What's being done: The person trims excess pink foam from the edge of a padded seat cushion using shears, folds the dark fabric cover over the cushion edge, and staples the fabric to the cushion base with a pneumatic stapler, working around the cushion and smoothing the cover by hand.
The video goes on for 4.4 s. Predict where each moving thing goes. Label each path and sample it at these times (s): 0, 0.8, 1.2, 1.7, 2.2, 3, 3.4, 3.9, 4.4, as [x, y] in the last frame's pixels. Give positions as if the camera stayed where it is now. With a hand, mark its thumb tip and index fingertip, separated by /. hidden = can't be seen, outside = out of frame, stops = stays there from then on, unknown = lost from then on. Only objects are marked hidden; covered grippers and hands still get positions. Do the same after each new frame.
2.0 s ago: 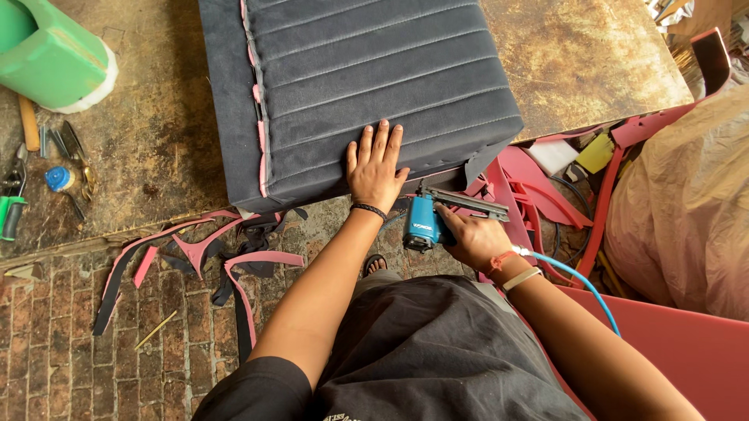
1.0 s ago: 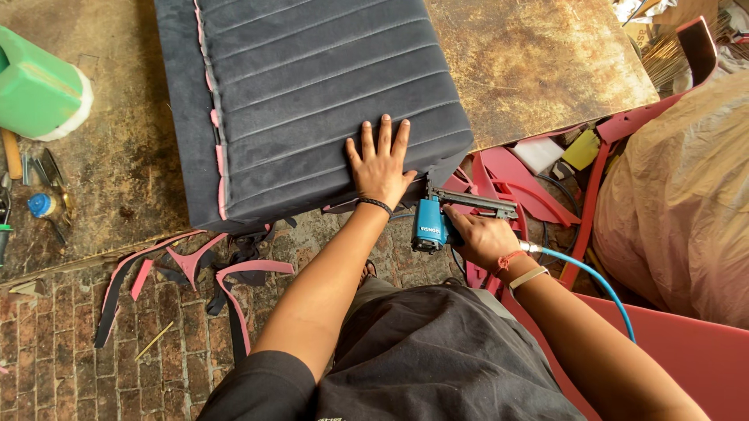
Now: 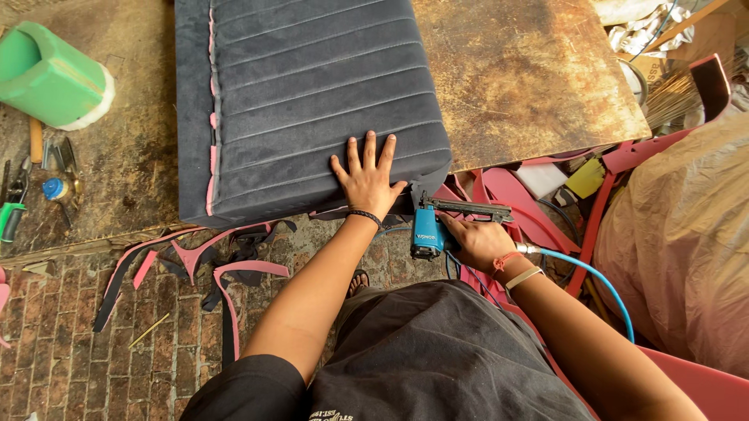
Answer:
blue pneumatic stapler with hose: [451, 227] [462, 125] [455, 122] stops
left hand: [402, 184]/[391, 136] [337, 216]/[328, 171] [282, 196]/[253, 175] [226, 167]/[223, 172] [239, 217]/[238, 218] [238, 209]/[229, 206] [231, 228]/[232, 227] [241, 153]/[240, 154] [261, 156]/[257, 159]
right hand: [449, 247]/[441, 211] [451, 149]/[460, 112] [437, 126]/[441, 116] [298, 187]/[291, 161] [282, 205]/[270, 158] [281, 208]/[270, 161] [275, 206]/[265, 163] [262, 199]/[256, 165] [265, 190]/[276, 176]

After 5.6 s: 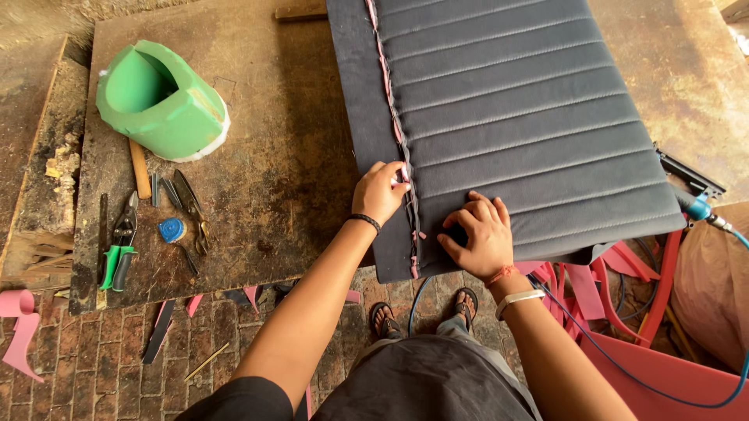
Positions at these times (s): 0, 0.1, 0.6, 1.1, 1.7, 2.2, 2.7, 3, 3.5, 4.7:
left hand: [402, 183]/[402, 170] [405, 180]/[403, 168] [384, 147]/[385, 146] [384, 144]/[381, 145] [388, 137]/[391, 138] [390, 137]/[392, 138] [388, 121]/[385, 126] [384, 138]/[381, 140] [375, 124]/[374, 123] [378, 131]/[378, 135]
right hand: [441, 236]/[450, 225] [441, 237]/[449, 226] [440, 239]/[448, 228] [439, 239]/[448, 226] [438, 239]/[447, 225] [442, 221]/[450, 209] [442, 210]/[448, 202] [439, 206]/[443, 201] [432, 204]/[436, 200] [428, 174]/[434, 173]

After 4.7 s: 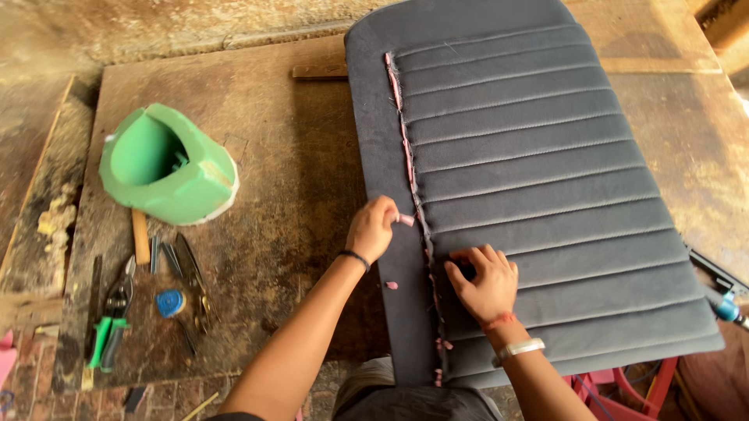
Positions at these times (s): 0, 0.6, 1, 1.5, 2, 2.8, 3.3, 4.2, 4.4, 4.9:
left hand: [395, 209]/[395, 213] [419, 190]/[415, 195] [420, 194]/[418, 198] [413, 159]/[411, 152] [411, 168]/[413, 173] [432, 280]/[424, 273] [440, 325]/[424, 317] [448, 195]/[431, 193] [457, 186]/[442, 179] [425, 258]/[410, 259]
right hand: [448, 263]/[454, 261] [446, 255]/[453, 261] [446, 255]/[454, 262] [445, 255]/[453, 262] [445, 254]/[452, 260] [444, 252]/[452, 259] [438, 377]/[441, 349] [454, 360]/[459, 360] [457, 357]/[461, 359] [457, 345]/[457, 349]

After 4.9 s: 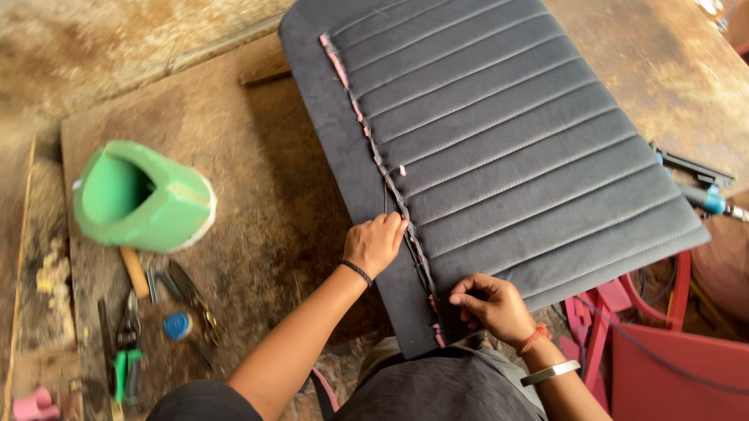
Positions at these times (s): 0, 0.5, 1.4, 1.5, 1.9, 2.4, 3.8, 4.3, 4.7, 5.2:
large metal shears with brass handles: [195, 301] [195, 301] [195, 301] [195, 301] [199, 289] [358, 256] [401, 225] [348, 183] [255, 271] [182, 306]
left hand: [405, 220]/[392, 226] [366, 244]/[358, 259] [214, 342]/[206, 344] [215, 307]/[197, 305] [243, 283]/[223, 283] [378, 274]/[393, 248] [329, 206]/[325, 210] [228, 331]/[220, 322] [225, 360]/[206, 355] [218, 357]/[217, 350]
right hand: [454, 296]/[455, 300] [432, 280]/[426, 279] [261, 372]/[264, 362] [263, 372]/[264, 360] [315, 330]/[319, 320] [396, 305]/[366, 292] [415, 253]/[426, 281] [358, 216]/[374, 231] [279, 293]/[299, 296] [219, 339]/[221, 328]

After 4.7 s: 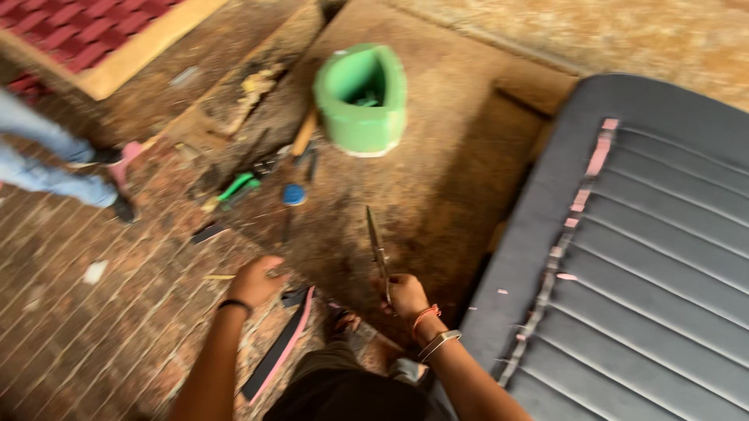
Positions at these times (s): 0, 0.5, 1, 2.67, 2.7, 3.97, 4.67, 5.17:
dark gray padded seat cushion: [626, 257] [626, 257] [626, 257] outside outside [541, 342] [560, 385] [560, 385]
large metal shears with brass handles: [379, 255] [316, 221] [318, 234] stops
left hand: [291, 274]/[284, 256] [288, 265]/[291, 259] [431, 349]/[438, 345] [572, 406]/[561, 383] [587, 419]/[587, 392] outside outside outside
right hand: [370, 278]/[379, 295] [304, 260]/[311, 252] outside unknown

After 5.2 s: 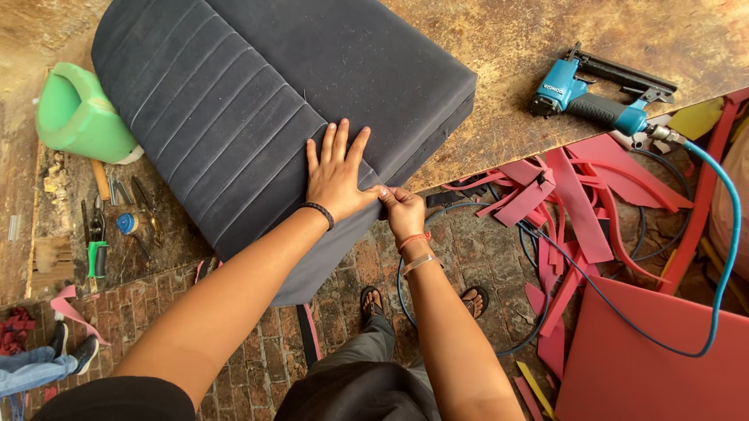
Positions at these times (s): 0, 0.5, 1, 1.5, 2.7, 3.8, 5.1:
blue pneumatic stapler with hose: [599, 96] [599, 96] [463, 182] [376, 237] [295, 110] [327, 100] [326, 300]
left hand: [380, 191]/[364, 128] [369, 190]/[357, 136] [355, 190]/[341, 135] [350, 190]/[335, 135] [273, 282]/[258, 224] [312, 257]/[270, 201] [296, 263]/[256, 213]
right hand: [376, 177]/[370, 182] [505, 121]/[553, 75] [458, 196]/[478, 171] [365, 236]/[368, 231] [307, 118]/[271, 92] [311, 244]/[309, 250] [319, 295]/[319, 298]

